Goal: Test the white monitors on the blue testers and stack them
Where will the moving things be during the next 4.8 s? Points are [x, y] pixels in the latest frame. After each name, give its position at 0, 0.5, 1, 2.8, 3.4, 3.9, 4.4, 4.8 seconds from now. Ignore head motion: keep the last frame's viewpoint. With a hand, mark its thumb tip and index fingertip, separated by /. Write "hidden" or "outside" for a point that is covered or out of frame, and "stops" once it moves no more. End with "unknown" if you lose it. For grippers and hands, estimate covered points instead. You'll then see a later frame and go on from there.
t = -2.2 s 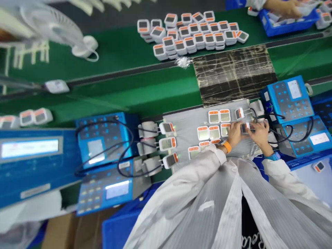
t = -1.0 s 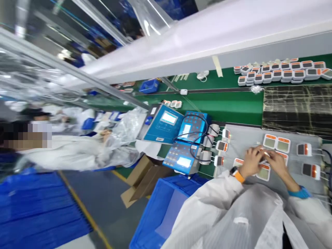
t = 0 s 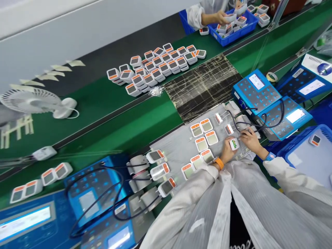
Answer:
left hand: [236, 149]/[232, 140] [237, 149]/[233, 140] [237, 149]/[234, 139] [217, 157]/[217, 148] [199, 178]/[206, 171] [200, 174]/[193, 164] [170, 183]/[167, 177] [156, 162]/[153, 160]

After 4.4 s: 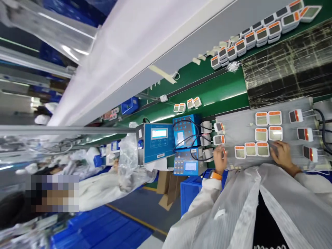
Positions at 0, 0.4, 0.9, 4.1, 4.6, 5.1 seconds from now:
white monitor with orange strip: [190, 104] [190, 104] [190, 104] [190, 104] [203, 93] [226, 92]
white monitor with orange strip: [183, 107] [183, 107] [183, 107] [183, 107] [183, 107] [201, 88]
white monitor with orange strip: [177, 108] [177, 108] [177, 108] [177, 108] [177, 108] [198, 92]
left hand: [226, 151]/[224, 145] [218, 130]/[215, 127] [212, 132]/[215, 130] [183, 101]/[180, 101] unknown
right hand: [270, 147]/[269, 143] [223, 133]/[219, 123] [219, 135]/[215, 125] unknown

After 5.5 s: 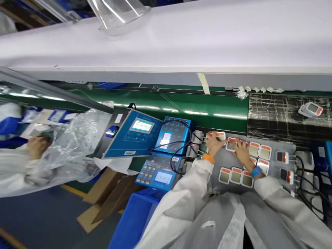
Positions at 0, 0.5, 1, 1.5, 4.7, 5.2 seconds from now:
white monitor with orange strip: [231, 145] [235, 144] [229, 143] [211, 143] stops
white monitor with orange strip: [220, 136] [241, 162] stops
white monitor with orange strip: [210, 136] [230, 158] stops
left hand: [228, 141]/[219, 133] [242, 164]/[233, 154] [203, 142]/[208, 141] [206, 140]/[207, 141] [208, 145]/[207, 141] [207, 147]/[208, 136]
right hand: [234, 150]/[232, 141] [243, 150]/[241, 144] [224, 148]/[227, 139] [212, 138]/[210, 142] [207, 138]/[208, 141] [226, 165]/[228, 154]

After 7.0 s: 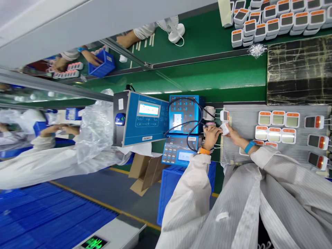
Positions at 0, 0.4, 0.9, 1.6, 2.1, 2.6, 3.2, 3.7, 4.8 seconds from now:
white monitor with orange strip: hidden hidden hidden [244, 147] [225, 144] stops
left hand: [220, 130]/[222, 132] [220, 130]/[222, 132] [220, 134]/[220, 126] [218, 142]/[220, 139] [218, 144]/[219, 145] [218, 144]/[219, 145] [219, 148]/[221, 147] [219, 148]/[221, 149] [229, 144]/[220, 137]
right hand: [225, 123]/[222, 128] [224, 123]/[221, 129] [220, 126]/[219, 125] [240, 153]/[239, 142] [226, 141]/[222, 143] [225, 141]/[221, 145] [223, 142]/[222, 145] [222, 143]/[222, 146] [329, 122]/[324, 117]

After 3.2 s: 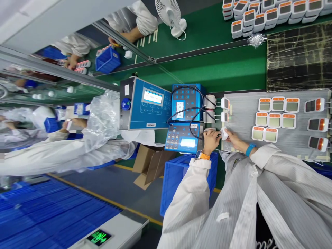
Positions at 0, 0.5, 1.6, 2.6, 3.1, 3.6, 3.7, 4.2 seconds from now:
white monitor with orange strip: [314, 105] [314, 105] [314, 105] [308, 106] [316, 117] outside stops
left hand: [220, 136]/[221, 135] [220, 135]/[221, 137] [229, 129]/[220, 123] [306, 111]/[308, 97] [307, 119]/[318, 102] [263, 114]/[258, 105] [264, 111]/[257, 101] [267, 110]/[260, 97]
right hand: [224, 129]/[223, 133] [222, 129]/[222, 134] [328, 105]/[323, 101] [328, 114]/[322, 114] [316, 116]/[316, 116] [331, 70]/[331, 72] [314, 84]/[314, 85] [265, 104]/[260, 101]

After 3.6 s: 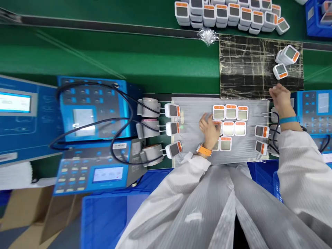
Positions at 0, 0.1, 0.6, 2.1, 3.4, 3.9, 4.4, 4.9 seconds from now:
white monitor with orange strip: [218, 112] [218, 112] [220, 111] [258, 117] [258, 118] [263, 117] [260, 116] [260, 116]
left hand: [219, 124]/[214, 115] [220, 121]/[213, 110] [224, 119]/[217, 105] [254, 123]/[258, 112] [255, 124]/[259, 113] [259, 122]/[264, 109] [257, 135]/[261, 129] [259, 138]/[262, 126]
right hand: [271, 86]/[271, 88] [260, 97]/[260, 97] [221, 113]/[216, 109] [261, 116]/[258, 117] [262, 119]/[257, 122] [267, 119]/[262, 119] [267, 135]/[264, 133] [270, 131]/[266, 130]

